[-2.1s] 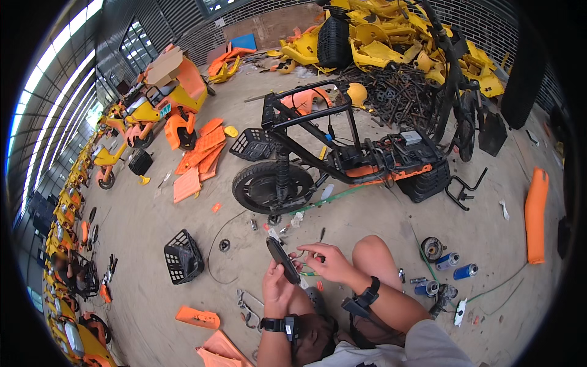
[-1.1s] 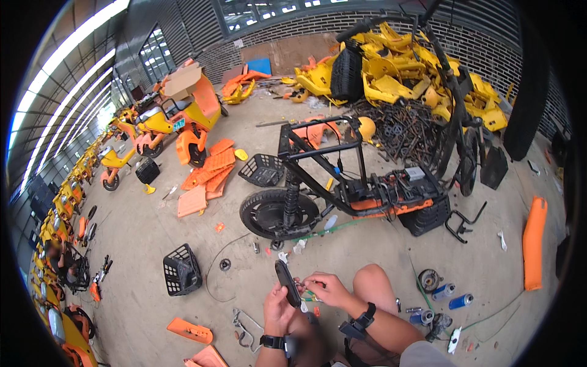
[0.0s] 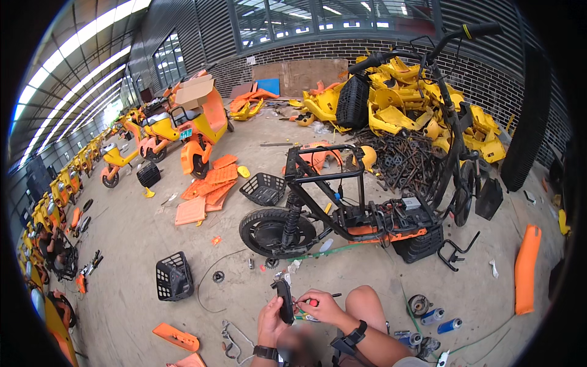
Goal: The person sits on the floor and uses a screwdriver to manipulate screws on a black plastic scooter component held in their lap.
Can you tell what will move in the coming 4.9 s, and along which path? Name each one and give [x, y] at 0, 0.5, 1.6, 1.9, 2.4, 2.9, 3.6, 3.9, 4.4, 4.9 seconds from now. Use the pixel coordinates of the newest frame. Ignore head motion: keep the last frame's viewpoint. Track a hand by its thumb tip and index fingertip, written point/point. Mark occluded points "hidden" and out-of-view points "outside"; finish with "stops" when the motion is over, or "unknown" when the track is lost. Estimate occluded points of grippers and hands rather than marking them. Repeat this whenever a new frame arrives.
black oval scooter display unit: [284, 301] [296, 287] [288, 295] [277, 295] [289, 297] stops
red and black screwdriver: [309, 302] [324, 286] [350, 292] [334, 306] [336, 320] [332, 318] stops
left hand: [277, 298]/[286, 296] [289, 289]/[289, 278] [263, 291]/[282, 279] [258, 290]/[277, 279] [272, 287]/[291, 284] [273, 288]/[288, 284] [271, 290]/[286, 284] [271, 290]/[280, 280] [269, 290]/[288, 288] [270, 292]/[293, 292]
right hand: [301, 305]/[299, 302] [313, 285]/[311, 283] [369, 301]/[366, 295] [348, 315]/[351, 305] [353, 316]/[354, 316] [351, 314]/[352, 314] [355, 309]/[357, 297] [355, 310]/[361, 293] stops

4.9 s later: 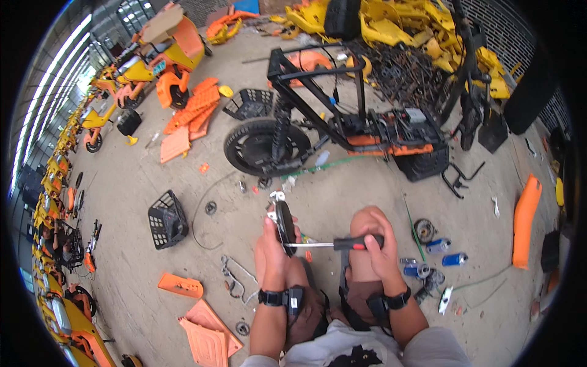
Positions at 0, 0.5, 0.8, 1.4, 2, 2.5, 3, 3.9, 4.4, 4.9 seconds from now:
left hand: [263, 219]/[291, 217] [262, 222]/[274, 209] [263, 218]/[276, 206] [262, 219]/[281, 209] [265, 219]/[291, 219] [267, 219]/[294, 222] [268, 220]/[293, 219] [267, 220]/[293, 219] [267, 220]/[294, 219] [261, 226]/[276, 223]
right hand: [364, 239]/[372, 216] [364, 236]/[369, 216] [363, 244]/[373, 211] [358, 245]/[370, 214] [361, 242]/[371, 214] [364, 243]/[376, 213] [363, 239]/[377, 210] [365, 242]/[370, 216] [363, 242]/[370, 217] [353, 252]/[354, 228]

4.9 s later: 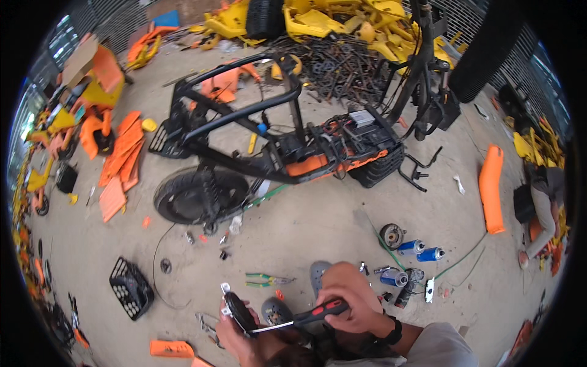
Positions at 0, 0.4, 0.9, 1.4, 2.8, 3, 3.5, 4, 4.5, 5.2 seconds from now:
black oval scooter display unit: [240, 314] [255, 304] [267, 340] outside [225, 357] [140, 322] [169, 363] outside outside [265, 366]
red and black screwdriver: [301, 319] [324, 320] [350, 342] outside [324, 342] [307, 308] [288, 302] [315, 311] outside outside
left hand: [221, 316]/[235, 302] [232, 304]/[246, 289] [245, 353]/[243, 317] outside [219, 365]/[207, 334] [126, 326]/[136, 298] [162, 363]/[163, 356] outside outside outside/[255, 350]
right hand: [327, 320]/[320, 295] [351, 317]/[348, 303] [378, 328]/[376, 318] [388, 359]/[383, 349] [365, 334]/[354, 332] [343, 291]/[324, 298] [305, 286]/[301, 294] [351, 302]/[336, 308] [333, 356]/[327, 357] outside

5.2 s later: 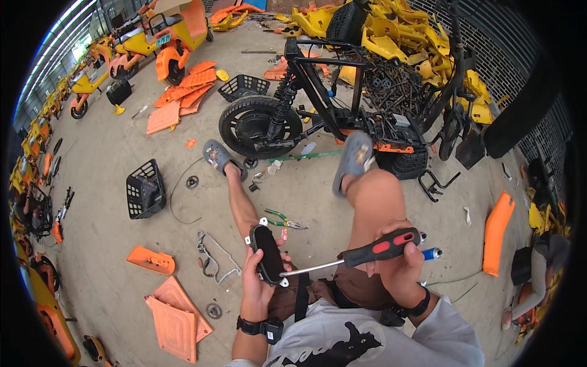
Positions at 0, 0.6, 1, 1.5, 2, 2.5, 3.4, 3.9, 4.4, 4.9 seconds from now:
black oval scooter display unit: [267, 254] [282, 242] [283, 246] [287, 229] [280, 220] [281, 231] [281, 217] stops
red and black screwdriver: [356, 256] [389, 205] [388, 177] [348, 227] [342, 227] [344, 227] [338, 220] [337, 218] stops
left hand: [258, 250]/[266, 235] [276, 239]/[283, 224] [278, 243]/[284, 231] [267, 223]/[292, 214] [265, 215]/[269, 203] [260, 227]/[282, 220] [264, 211]/[279, 204] [264, 211]/[277, 204] unknown
right hand: [414, 243]/[386, 230] [409, 142]/[391, 116] [395, 149]/[381, 126] [390, 200]/[383, 191] [382, 203]/[378, 196] [381, 204]/[378, 197] [379, 201]/[375, 195] [376, 201]/[373, 196] [376, 202]/[373, 197] [371, 203]/[367, 194]

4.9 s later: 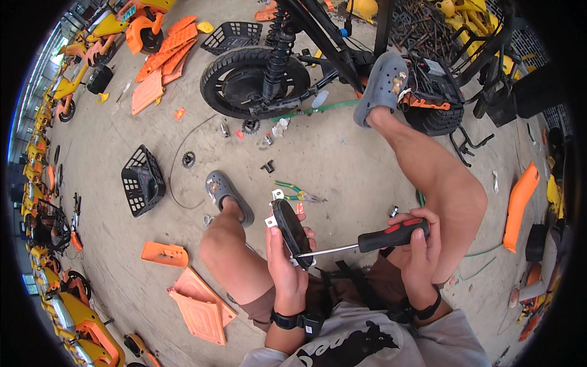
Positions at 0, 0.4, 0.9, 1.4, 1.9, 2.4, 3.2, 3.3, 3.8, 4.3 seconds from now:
black oval scooter display unit: [292, 233] [288, 233] [291, 231] [296, 229] [293, 227] [312, 242] [308, 229] [306, 228] [309, 223] [316, 223]
red and black screwdriver: [365, 242] [361, 245] [364, 243] [364, 234] [387, 215] [342, 234] [320, 224] [321, 222] [324, 221] [339, 223]
left hand: [268, 228]/[288, 212] [265, 228]/[283, 212] [272, 228]/[287, 212] [283, 221]/[287, 204] [303, 223]/[295, 204] [318, 251]/[328, 213] [315, 230]/[316, 218] [314, 230]/[314, 218] [315, 224]/[317, 218] [310, 213]/[328, 212]
right hand: [418, 229]/[413, 208] [411, 234]/[409, 207] [425, 234]/[422, 200] [423, 227]/[421, 199] [438, 226]/[434, 204] [390, 241]/[390, 219] [393, 204]/[394, 214] [397, 202]/[395, 210] [381, 200]/[388, 212] [422, 247]/[428, 190]

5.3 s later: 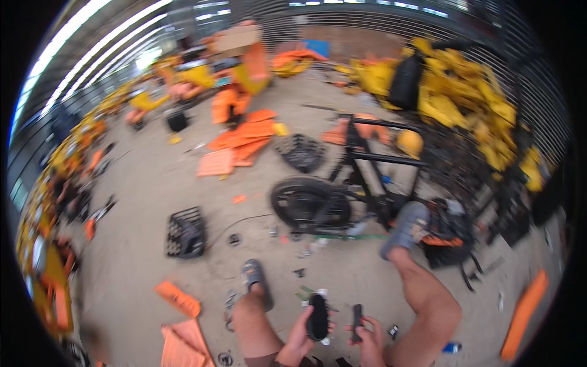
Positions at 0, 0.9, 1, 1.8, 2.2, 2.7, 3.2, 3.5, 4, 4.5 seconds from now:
black oval scooter display unit: [317, 317] [325, 309] [324, 307] [314, 309] [304, 313] [295, 315] [304, 317] [307, 319] stops
red and black screwdriver: [357, 317] [354, 317] [354, 315] [349, 328] [340, 341] [344, 345] [352, 342] [354, 339] [356, 336] [357, 335]
left hand: [309, 308]/[328, 309] [318, 301]/[332, 297] [317, 298]/[330, 294] [306, 302]/[321, 297] [277, 308]/[307, 301] [271, 308]/[295, 300] [281, 309]/[307, 305] [281, 310]/[309, 306] [288, 316]/[314, 309] [289, 318]/[312, 311]
right hand: [360, 328]/[363, 318] [365, 330]/[361, 323] [364, 331]/[359, 324] [377, 335]/[365, 326] [378, 346]/[358, 339] [386, 347]/[363, 342] [396, 349]/[371, 340] [398, 348]/[374, 338] [402, 342]/[377, 334] [401, 338]/[378, 333]

